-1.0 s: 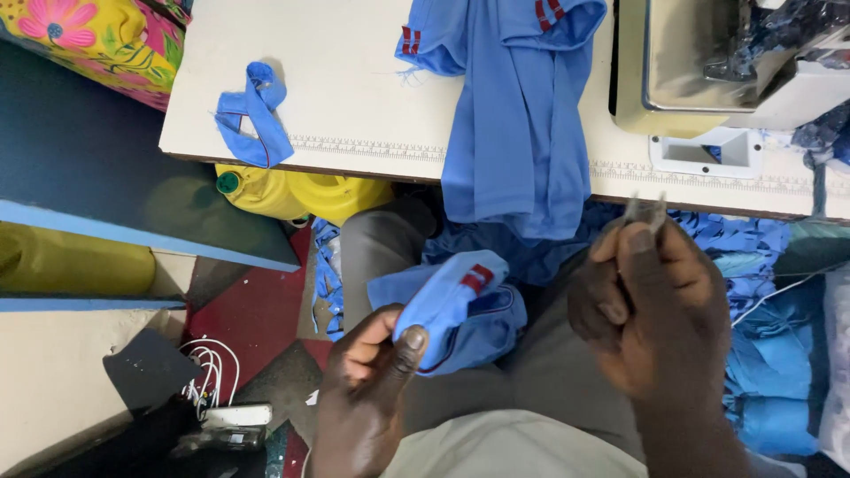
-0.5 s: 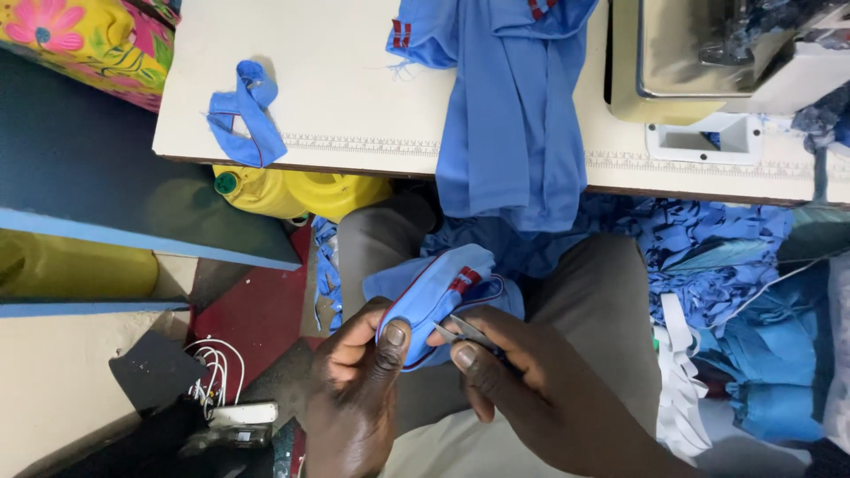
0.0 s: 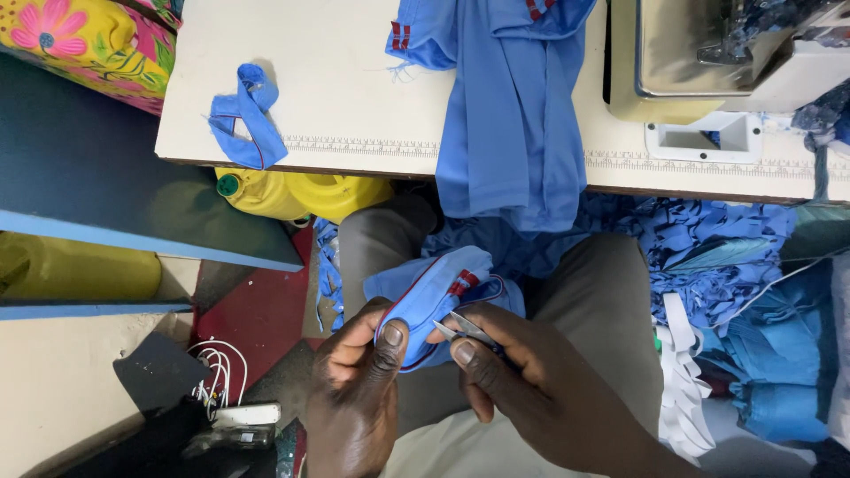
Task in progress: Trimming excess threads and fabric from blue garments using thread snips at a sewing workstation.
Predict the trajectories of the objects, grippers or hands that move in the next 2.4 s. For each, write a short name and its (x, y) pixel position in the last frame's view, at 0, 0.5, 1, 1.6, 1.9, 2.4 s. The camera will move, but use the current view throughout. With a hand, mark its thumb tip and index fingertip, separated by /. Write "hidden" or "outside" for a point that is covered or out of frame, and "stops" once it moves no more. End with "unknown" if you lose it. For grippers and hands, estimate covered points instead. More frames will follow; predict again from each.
metal thread snips: (470, 335) (484, 300) (475, 335) (474, 335) (468, 341) (471, 324)
left hand: (397, 325)/(424, 307) (411, 327)/(435, 318) (403, 323)/(432, 310) (406, 325)/(432, 311) (415, 333)/(435, 326) (396, 332)/(413, 295)
right hand: (460, 348)/(428, 354) (481, 319)/(458, 341) (466, 350)/(434, 351) (461, 351)/(440, 363) (453, 352)/(453, 379) (465, 342)/(435, 345)

